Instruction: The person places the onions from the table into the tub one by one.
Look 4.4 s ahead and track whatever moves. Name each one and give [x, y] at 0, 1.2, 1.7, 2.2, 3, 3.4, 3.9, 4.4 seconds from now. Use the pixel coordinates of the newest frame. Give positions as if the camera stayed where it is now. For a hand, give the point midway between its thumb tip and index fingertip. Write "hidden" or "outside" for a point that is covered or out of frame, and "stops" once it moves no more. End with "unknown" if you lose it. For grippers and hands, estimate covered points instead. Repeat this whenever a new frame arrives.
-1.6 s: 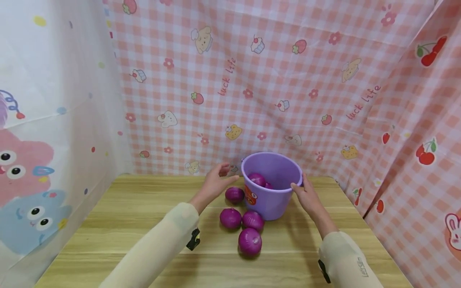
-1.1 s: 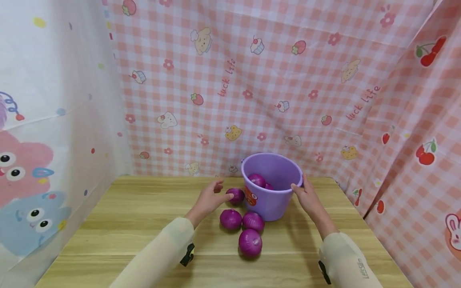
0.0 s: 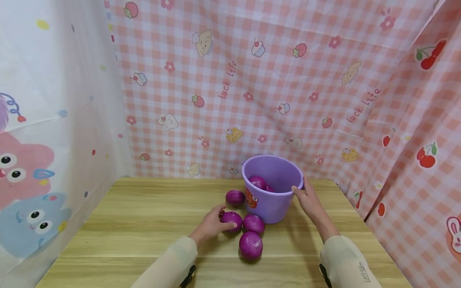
purple onion: [231, 222] [231, 221] [228, 216] [226, 209] [226, 189] [228, 180] [239, 170] [257, 166]
left hand: [230, 211] [230, 214] [227, 210] [225, 204] [224, 185] [227, 177] [237, 167] [255, 163]

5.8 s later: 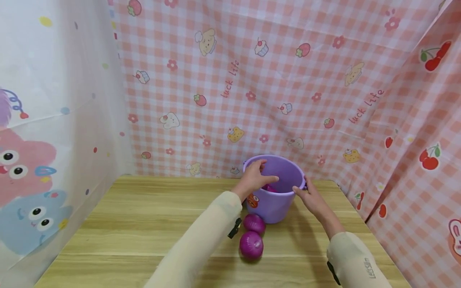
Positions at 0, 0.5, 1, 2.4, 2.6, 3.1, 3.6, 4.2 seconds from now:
left hand: [269, 168] [267, 166] [262, 165] [247, 189] [245, 196] [248, 220] [250, 232] [251, 238]

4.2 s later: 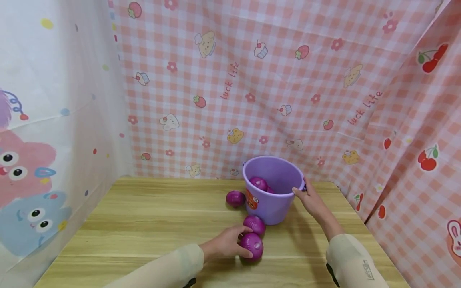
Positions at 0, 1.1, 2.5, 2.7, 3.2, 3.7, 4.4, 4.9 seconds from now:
purple onion: [251, 246] [252, 233] [260, 182] [262, 178] [267, 172] [269, 178] hidden hidden
left hand: [250, 239] [251, 226] [257, 177] [259, 172] [264, 166] [265, 167] [261, 166] [252, 164]

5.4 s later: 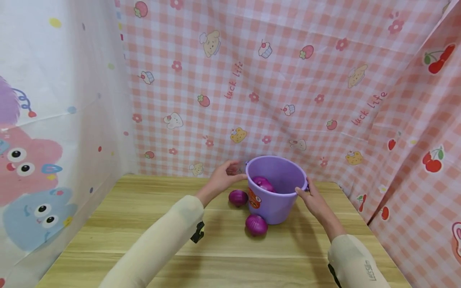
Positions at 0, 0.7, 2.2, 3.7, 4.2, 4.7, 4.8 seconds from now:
left hand: [241, 167] [240, 193] [256, 217] [257, 219] [256, 216] stops

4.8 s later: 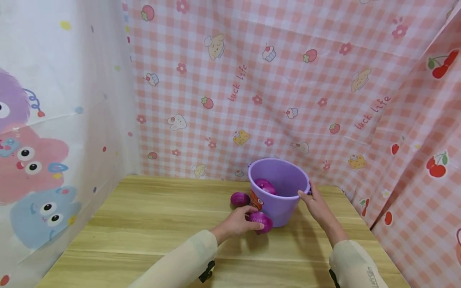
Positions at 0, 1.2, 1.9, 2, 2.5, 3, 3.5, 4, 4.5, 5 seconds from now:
purple onion: [261, 222] [260, 217] [258, 208] [258, 207] [257, 201] [262, 191] [270, 181] [280, 174] [286, 191] [286, 191]
left hand: [258, 215] [257, 209] [256, 203] [255, 201] [254, 194] [259, 185] [268, 174] [278, 168] [276, 167] [258, 160]

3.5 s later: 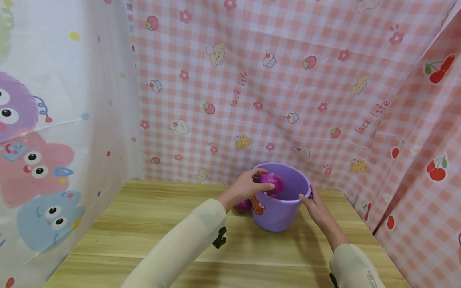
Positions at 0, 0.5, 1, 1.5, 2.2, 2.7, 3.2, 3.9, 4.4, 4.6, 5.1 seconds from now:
purple onion: [271, 184] [281, 178] [287, 194] stops
purple onion: [243, 206] [243, 206] [243, 206] [243, 206] [243, 206] [243, 206] [245, 201] [240, 197] [239, 188] [239, 182] [243, 168]
left hand: [268, 177] [279, 172] [277, 171] [259, 163] [240, 177] [237, 190] [239, 194] [236, 193] [234, 184] [234, 178] [236, 164]

